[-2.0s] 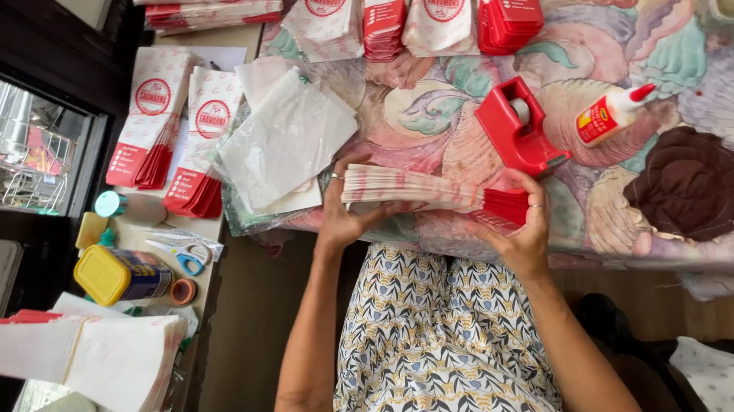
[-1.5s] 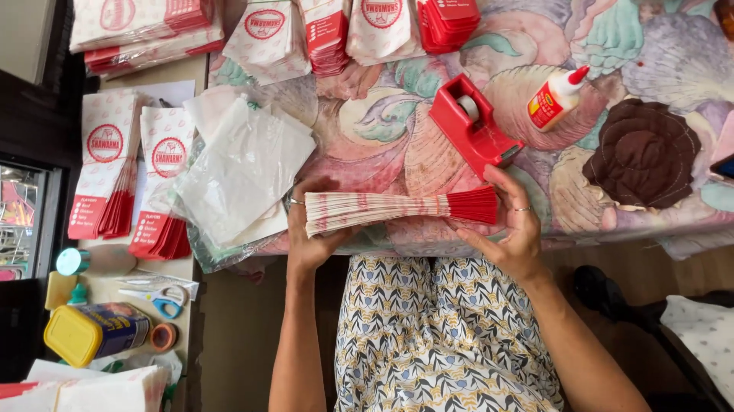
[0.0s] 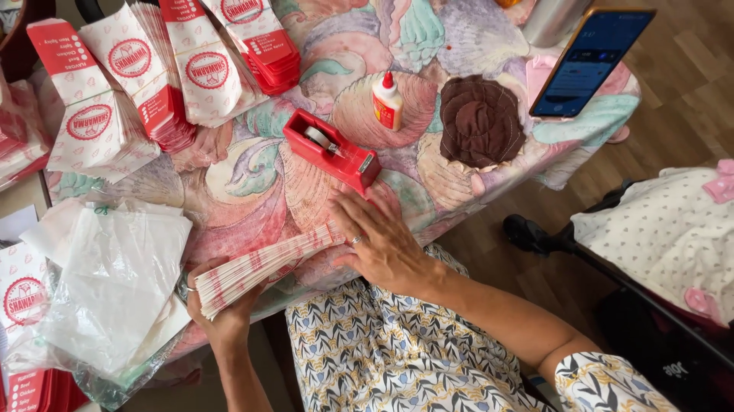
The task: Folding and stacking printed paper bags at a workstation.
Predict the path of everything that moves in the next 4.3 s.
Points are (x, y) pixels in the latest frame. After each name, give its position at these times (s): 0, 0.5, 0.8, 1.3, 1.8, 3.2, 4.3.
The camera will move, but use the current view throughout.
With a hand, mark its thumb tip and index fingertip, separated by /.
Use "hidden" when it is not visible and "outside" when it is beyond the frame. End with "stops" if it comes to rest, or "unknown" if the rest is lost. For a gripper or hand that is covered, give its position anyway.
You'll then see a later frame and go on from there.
stack of red and white printed paper bags: (281, 256) (278, 260) (279, 263) (226, 324) (297, 270) (280, 194) (287, 235)
left hand: (263, 279)/(222, 262) (250, 274)/(234, 277) (241, 290)/(217, 316) (207, 328)/(181, 354) (254, 326)/(195, 300) (302, 229)/(283, 209) (279, 260)/(257, 225)
right hand: (332, 264)/(333, 204) (319, 257)/(318, 213) (312, 246)/(332, 234) (417, 176)/(409, 173) (304, 334)/(294, 287) (281, 249)/(288, 173) (291, 221)/(281, 178)

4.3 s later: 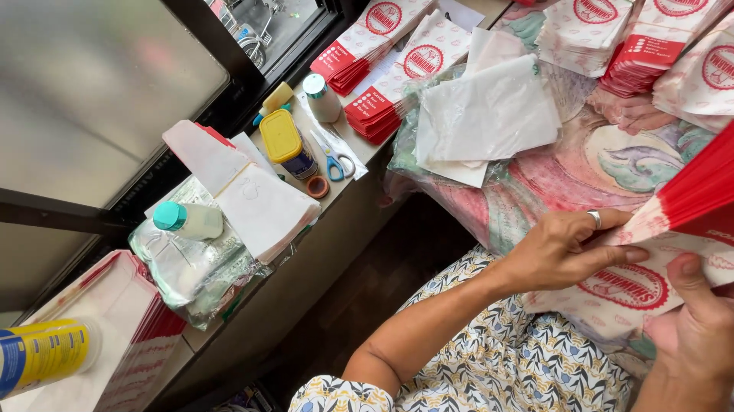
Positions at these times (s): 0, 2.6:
left hand: (635, 261)/(650, 221) (216, 213)/(134, 194)

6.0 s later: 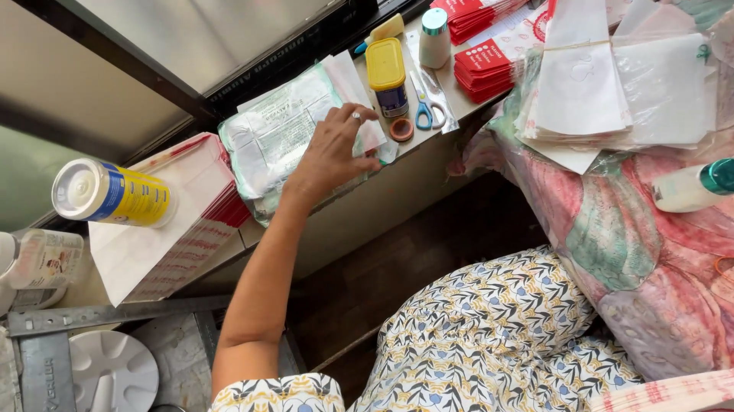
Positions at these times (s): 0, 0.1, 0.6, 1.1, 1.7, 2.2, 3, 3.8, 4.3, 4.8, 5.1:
stack of red and white printed paper bags: hidden hidden hidden (597, 261) (362, 165) (354, 160) (404, 199) outside outside (658, 404) (666, 405)
clear plastic sleeve: hidden hidden hidden hidden hidden hidden (344, 203) outside (722, 379) (723, 334) (725, 331)
left hand: (373, 162)/(373, 115) (356, 173)/(362, 121) (312, 185)/(310, 162) (306, 164)/(303, 167) (323, 166)/(317, 169) (304, 176)/(319, 166) (313, 162)/(315, 158) (583, 351)/(618, 344) (610, 277)/(600, 292) (600, 269)/(591, 264) (598, 274)/(592, 266)

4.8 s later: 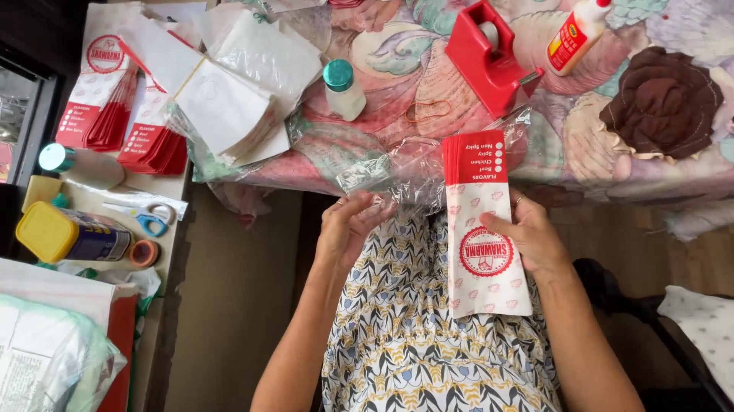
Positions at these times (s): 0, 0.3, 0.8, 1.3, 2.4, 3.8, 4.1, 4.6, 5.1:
stack of red and white printed paper bags: (483, 223) (485, 220) (470, 228) (479, 166) (442, 61) (455, 167) (474, 151) (485, 166) (643, 218)
clear plastic sleeve: (419, 172) (416, 170) (484, 171) (484, 171) (484, 171) (484, 171) (484, 171) (493, 223) (497, 246)
left hand: (367, 193)/(363, 194) (370, 196)/(365, 195) (464, 251)/(413, 170) (471, 141)/(448, 113) (445, 91)/(438, 73) (429, 150)/(437, 138) (452, 166)/(455, 144) (461, 188)/(460, 173) (457, 285)/(461, 242)
right hand: (478, 218)/(485, 197) (482, 223)/(487, 201) (473, 253)/(477, 231) (482, 193)/(497, 160) (460, 105)/(466, 88) (456, 195)/(471, 161) (484, 160)/(492, 149) (503, 171)/(497, 157) (657, 223)/(651, 195)

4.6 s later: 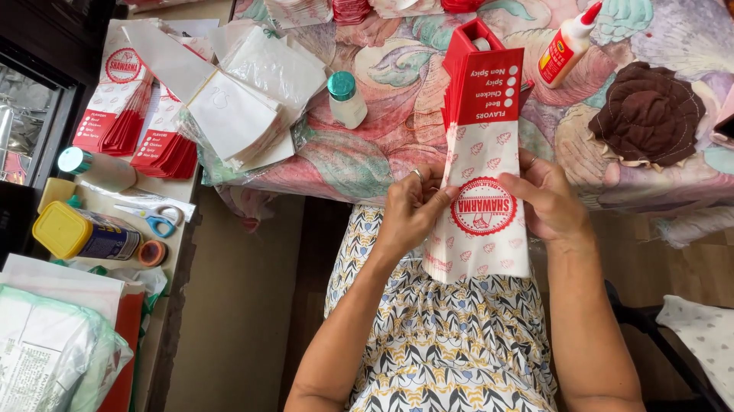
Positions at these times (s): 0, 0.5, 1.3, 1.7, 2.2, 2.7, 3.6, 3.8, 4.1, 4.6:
stack of red and white printed paper bags: (482, 169) (634, 221) (531, 221) (444, 226) (415, 171) (425, 200) (463, 152) (458, 166) (425, 169) (409, 179)
clear plastic sleeve: (488, 220) (494, 246) (514, 236) (514, 236) (514, 236) (514, 236) hidden hidden hidden hidden
red tape dispenser: (473, 44) (473, 44) (473, 44) (473, 44) (473, 44) (494, 62) (528, 116) stops
left hand: (459, 189)/(458, 176) (455, 286)/(459, 244) (461, 220)/(463, 188) (431, 216)/(420, 201) (424, 186)/(420, 173) (415, 202)/(421, 185) (453, 173)/(452, 144) (453, 204)/(467, 173) (438, 176)/(445, 173) (421, 187)/(420, 175)
right hand: (499, 174)/(492, 161) (646, 225)/(641, 199) (531, 220)/(532, 185) (438, 224)/(446, 176) (417, 190)/(423, 156) (488, 125)/(524, 93) (481, 190)/(488, 164) (477, 199)/(472, 169) (444, 190)/(459, 169) (425, 179)/(440, 163)

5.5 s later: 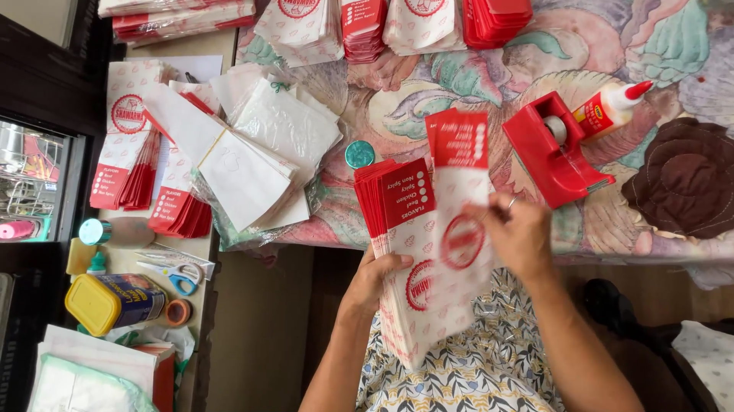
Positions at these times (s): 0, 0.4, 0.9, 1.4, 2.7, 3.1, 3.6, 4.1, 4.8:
single red and white paper bag: (461, 217) (474, 187) hidden hidden hidden hidden hidden hidden hidden
single red and white paper bag: hidden hidden hidden hidden (441, 247) (472, 195) hidden hidden hidden
single red and white paper bag: hidden hidden hidden hidden hidden hidden hidden (439, 256) (476, 189)
right hand: (460, 212)/(481, 218) (437, 234)/(459, 227) (446, 237)/(468, 227) (466, 206)/(485, 204) (449, 240)/(466, 233) (441, 248)/(462, 230) (453, 230)/(476, 215) (452, 239)/(464, 239) (449, 240)/(466, 233)

